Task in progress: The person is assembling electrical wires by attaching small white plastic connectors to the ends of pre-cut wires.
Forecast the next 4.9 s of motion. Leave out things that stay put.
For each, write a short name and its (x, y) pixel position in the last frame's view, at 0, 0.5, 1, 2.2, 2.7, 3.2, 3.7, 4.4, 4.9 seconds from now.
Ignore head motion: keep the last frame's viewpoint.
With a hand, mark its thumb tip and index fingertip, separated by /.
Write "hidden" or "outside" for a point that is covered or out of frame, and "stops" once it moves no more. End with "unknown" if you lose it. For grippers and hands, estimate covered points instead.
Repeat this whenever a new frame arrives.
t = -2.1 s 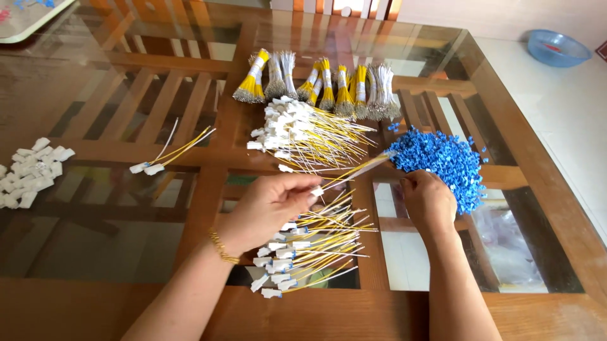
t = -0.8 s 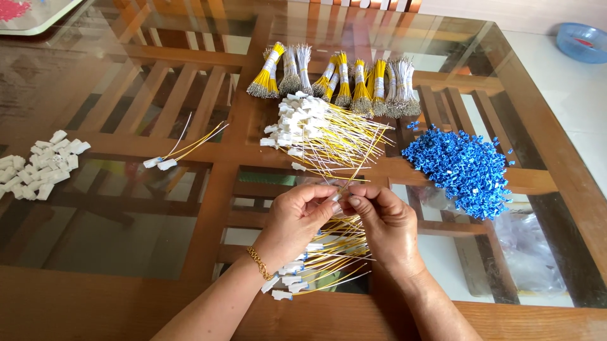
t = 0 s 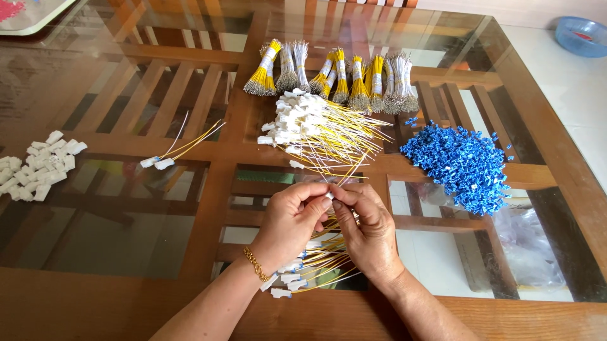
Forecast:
bunch of yellow and white wires with blue-clipped connectors: (318, 260) (330, 249) (267, 258) (153, 170) stops
yellow and white wire pair with white connector: (317, 170) (317, 170) (317, 170) (322, 181) (322, 193) (339, 183) (331, 181) (328, 188) (337, 222)
left hand: (329, 201)/(333, 189) (344, 228)/(330, 205) (258, 263)/(274, 245) (297, 187)/(295, 180) (287, 206)/(289, 194) (331, 197)/(334, 183) (324, 203)/(325, 192) (322, 208)/(325, 194) (308, 229)/(314, 225)
right hand: (330, 202)/(328, 190) (387, 176)/(376, 169) (381, 185)/(374, 173) (409, 182)/(412, 169) (409, 168)/(414, 170) (341, 188)/(345, 179) (329, 200)/(333, 184) (326, 207)/(326, 191) (414, 172)/(412, 162)

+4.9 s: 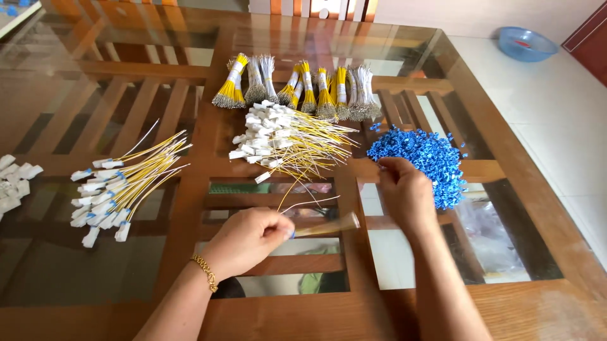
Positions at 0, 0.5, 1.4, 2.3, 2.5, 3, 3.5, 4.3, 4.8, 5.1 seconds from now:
yellow and white wire pair with white connector: (313, 229) (299, 263) stops
yellow and white wire pair with white connector: (296, 197) (291, 203) (275, 185) (293, 195) (291, 196) (291, 200) (294, 256) stops
yellow and white wire pair with white connector: (277, 170) (277, 170) (277, 170) (277, 170) (277, 170) (277, 170) (277, 170) (288, 184) (300, 182) (301, 186)
left hand: (285, 238)/(291, 234) (279, 225)/(270, 203) (272, 198)/(272, 191) (297, 216)/(293, 202) (292, 212)/(292, 199) (286, 215)/(288, 201) (279, 217)/(286, 204) (273, 204)/(270, 195) (290, 192)/(293, 187) (288, 190)/(298, 186)
right hand: (383, 175)/(380, 166) (385, 168)/(391, 170) (435, 196)/(441, 194) (298, 203)/(297, 200) (294, 208)/(293, 198) (316, 195)/(310, 187) (381, 173)/(378, 166) (348, 168)/(352, 163) (308, 192)/(306, 186) (301, 194)/(302, 188)

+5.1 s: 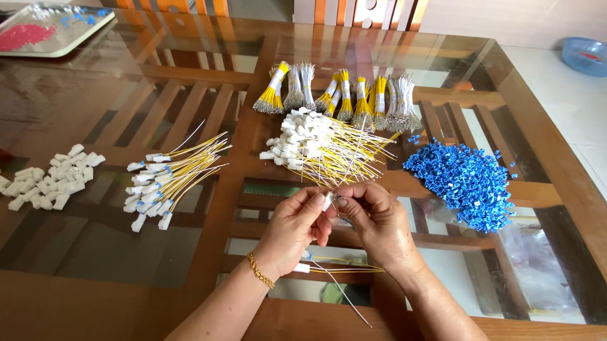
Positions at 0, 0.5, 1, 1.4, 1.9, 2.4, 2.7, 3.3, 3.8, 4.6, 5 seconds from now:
yellow and white wire pair with white connector: (334, 193) (328, 193) (322, 194) (316, 194) (335, 247) (335, 252) stops
yellow and white wire pair with white connector: hidden hidden hidden hidden hidden hidden hidden (303, 144) (327, 153) (307, 163) (338, 184)
left hand: (320, 196)/(331, 194) (328, 206)/(327, 193) (328, 211)/(324, 195) (323, 210)/(319, 196) (314, 241)/(321, 239) (292, 184)/(298, 178) (302, 147)/(307, 139) (298, 145)/(297, 137) (313, 160)/(307, 150) (279, 166)/(284, 152) (335, 198)/(335, 184)
right hand: (333, 202)/(335, 196) (333, 203)/(333, 198) (328, 203)/(326, 194) (323, 212)/(317, 198) (422, 176)/(415, 170) (397, 178)/(402, 174) (395, 184)/(398, 180) (395, 178)/(398, 175) (362, 173)/(365, 166) (337, 190)/(341, 184) (333, 191)/(334, 185)

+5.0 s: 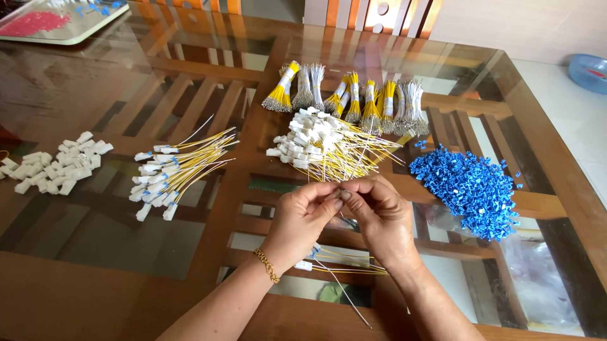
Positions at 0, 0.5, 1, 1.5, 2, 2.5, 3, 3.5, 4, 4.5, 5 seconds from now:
yellow and white wire pair with white connector: (344, 187) (339, 186) (336, 191) (342, 250) (334, 248) (334, 248) (334, 248) hidden hidden hidden hidden
yellow and white wire pair with white connector: hidden hidden hidden hidden hidden (328, 153) (334, 173) (333, 191) (328, 186) (344, 252) (335, 252)
left hand: (341, 201)/(342, 187) (333, 196)/(336, 185) (328, 196)/(333, 184) (320, 245)/(328, 242) (325, 138)/(331, 131) (316, 157)/(315, 148) (330, 180)/(327, 163) (340, 207)/(334, 190) (334, 198)/(332, 187) (324, 254)/(322, 245) (321, 148)/(329, 147)
right hand: (340, 194)/(342, 188) (336, 198)/(334, 185) (346, 197)/(338, 188) (417, 185)/(422, 179) (412, 176)/(421, 179) (405, 165)/(399, 165) (353, 182)/(350, 174) (341, 194)/(340, 188) (335, 206)/(325, 183) (428, 185)/(427, 179) (411, 188)/(418, 189)

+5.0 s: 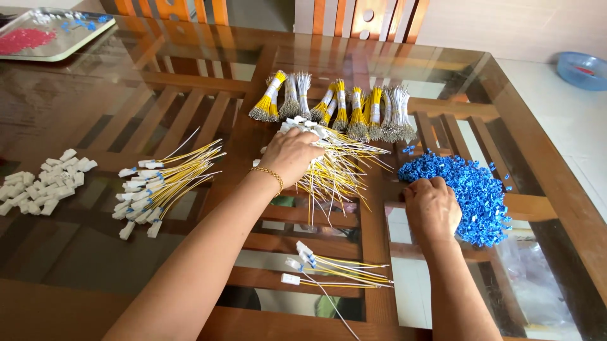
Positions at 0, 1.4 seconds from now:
yellow and white wire pair with white connector: (322, 147) (339, 186)
left hand: (316, 155)/(323, 154) (334, 203)/(333, 191)
right hand: (407, 193)/(413, 194) (337, 197)/(339, 192)

